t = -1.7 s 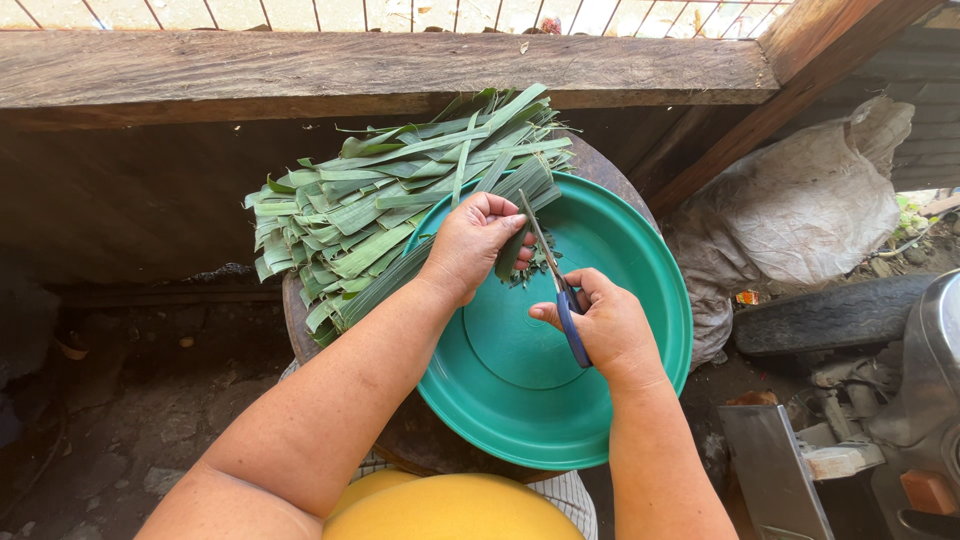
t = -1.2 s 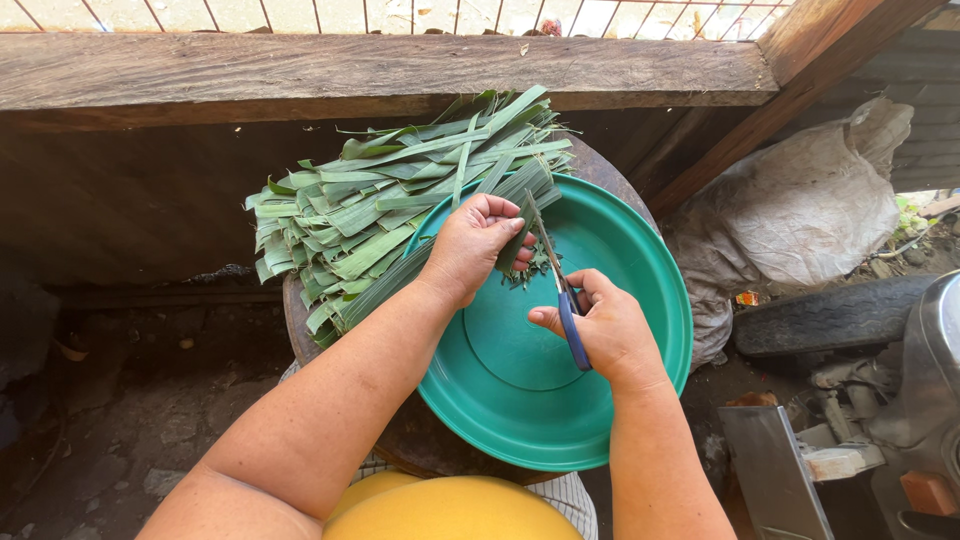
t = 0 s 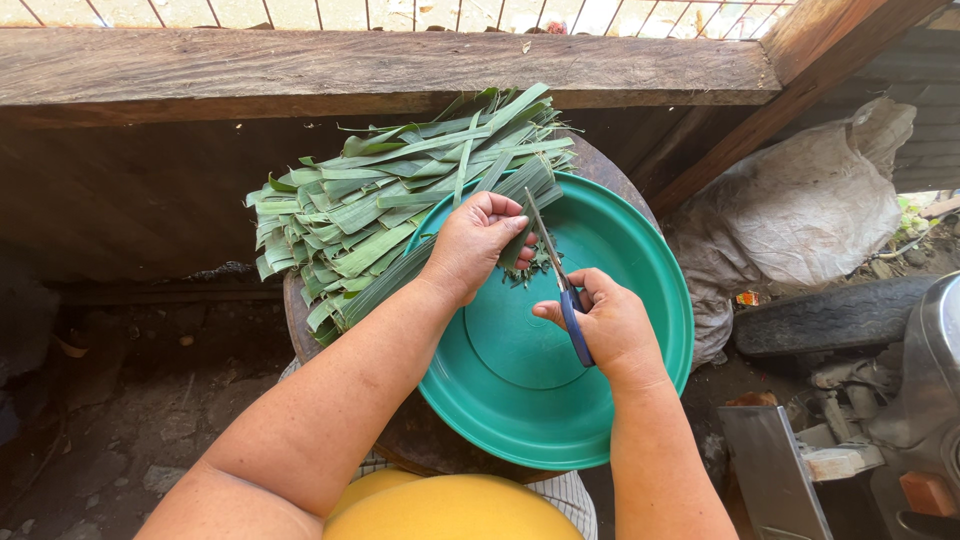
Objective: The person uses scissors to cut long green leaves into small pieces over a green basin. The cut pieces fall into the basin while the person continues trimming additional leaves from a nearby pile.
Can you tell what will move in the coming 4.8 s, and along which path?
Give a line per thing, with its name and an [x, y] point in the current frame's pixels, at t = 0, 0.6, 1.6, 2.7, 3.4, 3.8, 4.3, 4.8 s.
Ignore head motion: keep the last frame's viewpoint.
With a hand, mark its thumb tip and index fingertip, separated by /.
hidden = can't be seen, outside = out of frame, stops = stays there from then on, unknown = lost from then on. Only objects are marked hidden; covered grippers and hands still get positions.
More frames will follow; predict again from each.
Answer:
long green leaf strip: [514, 243] [516, 240] [527, 223] [520, 225] [523, 219] stops

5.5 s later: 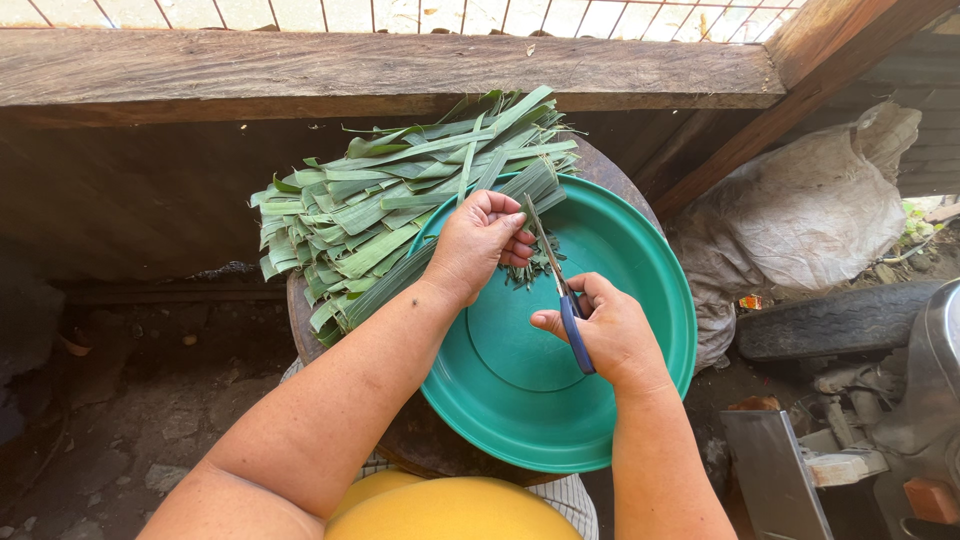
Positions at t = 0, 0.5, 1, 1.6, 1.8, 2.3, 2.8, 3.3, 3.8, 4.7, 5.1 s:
blue-handled scissors: [561, 287] [559, 290] [562, 284] [568, 284] [564, 283] [559, 289] [565, 285] [560, 288] [570, 280] [575, 272] [576, 271]
left hand: [521, 215]/[520, 211] [518, 212]/[517, 208] [524, 219]/[522, 218] [522, 217]/[524, 218] [524, 217]/[525, 222] [520, 213]/[522, 221] [517, 213]/[523, 221] [516, 211]/[522, 221] [538, 240]/[532, 244] [461, 208]/[460, 192] [466, 187]/[468, 175]
right hand: [532, 321]/[564, 299] [528, 327]/[561, 300] [534, 316]/[564, 294] [539, 312]/[566, 292] [538, 315]/[563, 293] [530, 324]/[559, 295] [535, 316]/[564, 292] [531, 323]/[565, 295] [540, 308]/[569, 288] [543, 298]/[574, 283] [543, 295]/[572, 283]

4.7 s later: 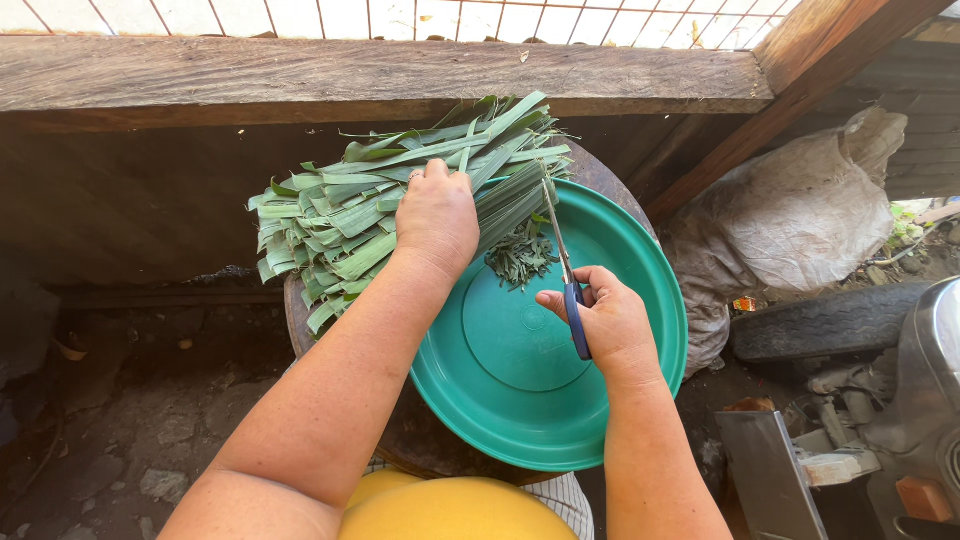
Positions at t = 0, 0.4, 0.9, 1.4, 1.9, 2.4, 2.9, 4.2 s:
blue-handled scissors: [569, 273] [570, 272] [577, 273] [591, 275] [584, 274] [585, 270] [579, 281] [586, 260]
long green leaf strip: hidden [487, 165] [541, 209] [554, 198] [549, 233] [548, 233] [546, 235] [556, 220]
left hand: [456, 211]/[455, 195] [461, 190]/[463, 179] [531, 214]/[525, 205] [533, 221]/[540, 239] [532, 255]/[537, 273] [533, 256]/[542, 272] [530, 257]/[540, 272] [550, 232]/[559, 247]
right hand: [537, 298]/[568, 284] [537, 296]/[566, 284] [549, 290]/[566, 283] [573, 292]/[572, 283] [559, 291]/[571, 283] [553, 295]/[574, 281] [547, 310]/[570, 288] [550, 282]/[578, 268]

